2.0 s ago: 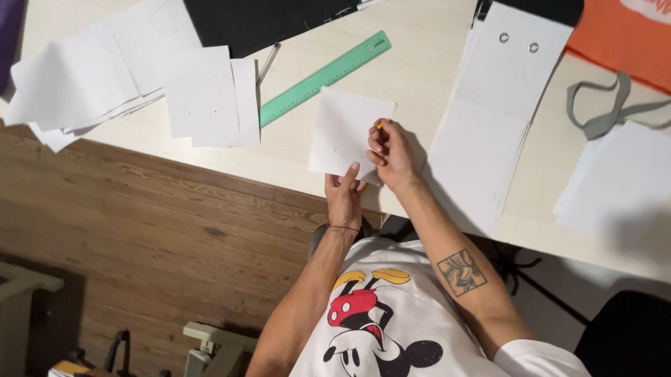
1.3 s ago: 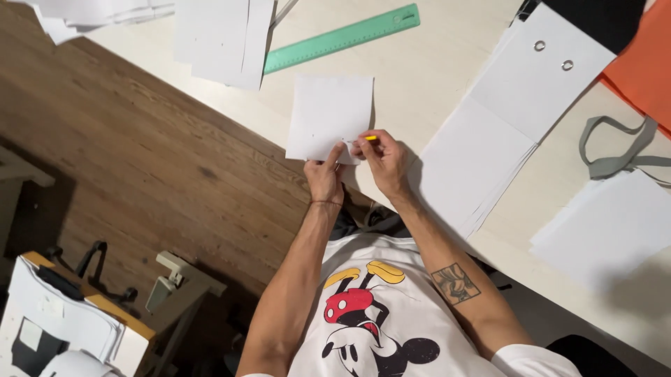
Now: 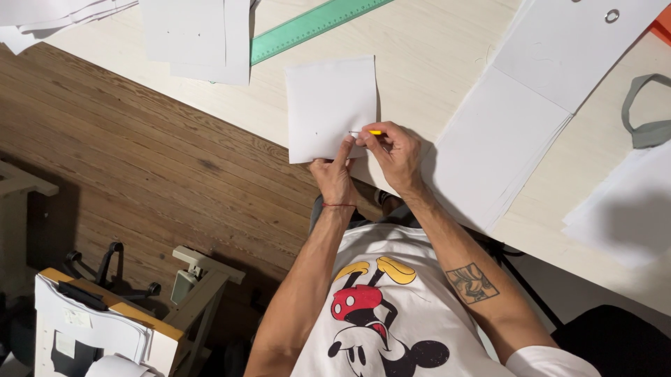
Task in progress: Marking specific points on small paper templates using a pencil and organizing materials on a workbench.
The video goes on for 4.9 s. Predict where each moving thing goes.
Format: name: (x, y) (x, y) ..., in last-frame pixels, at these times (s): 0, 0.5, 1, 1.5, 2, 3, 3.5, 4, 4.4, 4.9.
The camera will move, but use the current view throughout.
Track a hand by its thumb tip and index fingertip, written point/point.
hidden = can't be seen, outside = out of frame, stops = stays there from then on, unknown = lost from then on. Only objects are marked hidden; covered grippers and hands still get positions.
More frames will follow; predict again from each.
yellow-handled seam ripper: (369, 132) (375, 132) (377, 138) (374, 135) (374, 135) (361, 146) (362, 145) (363, 141) (363, 141) (375, 143)
right hand: (362, 131)/(363, 130) (369, 132)/(365, 131) (368, 137)/(368, 137) (366, 135)/(367, 135) (365, 135)/(366, 134) (356, 152)/(364, 159) (357, 147)/(364, 158) (356, 144)/(361, 153) (357, 143)/(361, 151) (367, 137)/(370, 142)

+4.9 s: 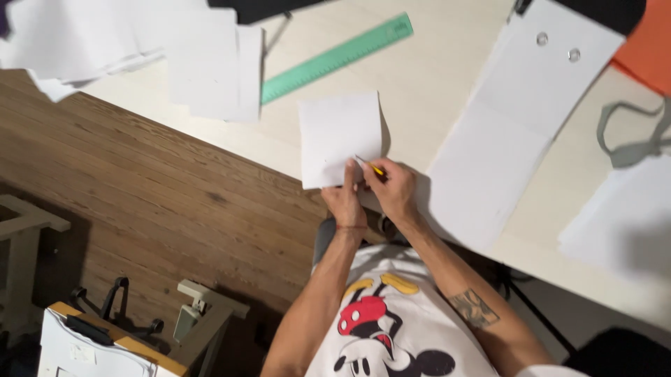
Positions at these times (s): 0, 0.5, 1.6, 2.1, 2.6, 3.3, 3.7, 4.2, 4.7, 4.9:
white fabric square: (341, 138) (347, 138) (345, 140) (344, 140) (343, 141) (360, 170) (279, 132) (213, 70) (243, 95) (288, 108)
yellow-handled seam ripper: (372, 168) (377, 150) (367, 146) (365, 151) (373, 141) (409, 158) (312, 122) (245, 90) (252, 85) (306, 94)
stack of white fabric squares: (214, 65) (214, 65) (214, 65) (214, 65) (214, 65) (214, 65) (214, 65) (214, 65) (239, 92) (284, 102)
left hand: (357, 162)/(350, 162) (361, 153)/(359, 163) (357, 169)/(353, 167) (355, 173)/(350, 170) (355, 164)/(350, 161) (369, 189)/(356, 173) (253, 143)/(241, 121) (211, 90)/(182, 64) (225, 100)/(210, 77) (198, 83)/(185, 68)
right hand: (364, 162)/(368, 167) (373, 146)/(370, 144) (364, 145)/(363, 145) (361, 151)/(360, 151) (370, 138)/(368, 141) (408, 154)/(405, 152) (305, 118)/(308, 112) (238, 89)/(248, 86) (245, 85)/(254, 83) (298, 97)/(307, 89)

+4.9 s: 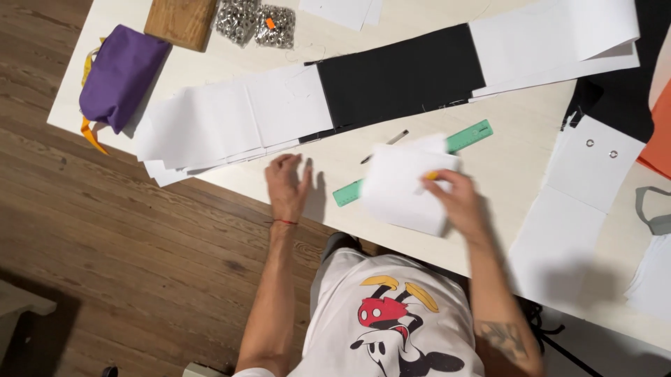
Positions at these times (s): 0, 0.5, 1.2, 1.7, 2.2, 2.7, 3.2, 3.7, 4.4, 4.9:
white fabric square: (409, 190) (477, 209) hidden hidden hidden hidden hidden hidden hidden hidden
yellow-handled seam ripper: (428, 179) (498, 203) (503, 212) (525, 174) (535, 161) (490, 144) (479, 144) (499, 156) (410, 156) (408, 156)
stack of white fabric squares: (410, 185) (478, 203) (485, 230) (475, 192) (374, 6) outside outside outside stops
green plastic ruler: (456, 141) (456, 141) (456, 141) (456, 141) (456, 141) (456, 141) (456, 141) (456, 141) (416, 150) (422, 163)
clear pen with black ends: (385, 147) (385, 147) (385, 147) (385, 147) (385, 147) (385, 147) (385, 147) (385, 147) (398, 155) (408, 167)
stack of long black-and-white fabric strips: (399, 76) (399, 76) (399, 76) (399, 76) (399, 76) (399, 76) (399, 76) (399, 76) (416, 75) (410, 86)
left hand: (312, 166)/(303, 154) (413, 196)/(411, 178) (478, 206)/(481, 190) (452, 171)/(452, 155) (340, 2)/outside (336, 5)/outside outside (287, 25)/(276, 18) (285, 129)/(269, 76) (276, 150)/(259, 103)
right hand: (423, 181)/(425, 175) (498, 197)/(500, 196) (499, 218)/(496, 215) (522, 175)/(519, 173) (533, 161)/(530, 161) (485, 144)/(482, 146) (477, 144)/(473, 142) (498, 157)/(488, 167) (399, 175)/(405, 151) (416, 177)/(412, 160)

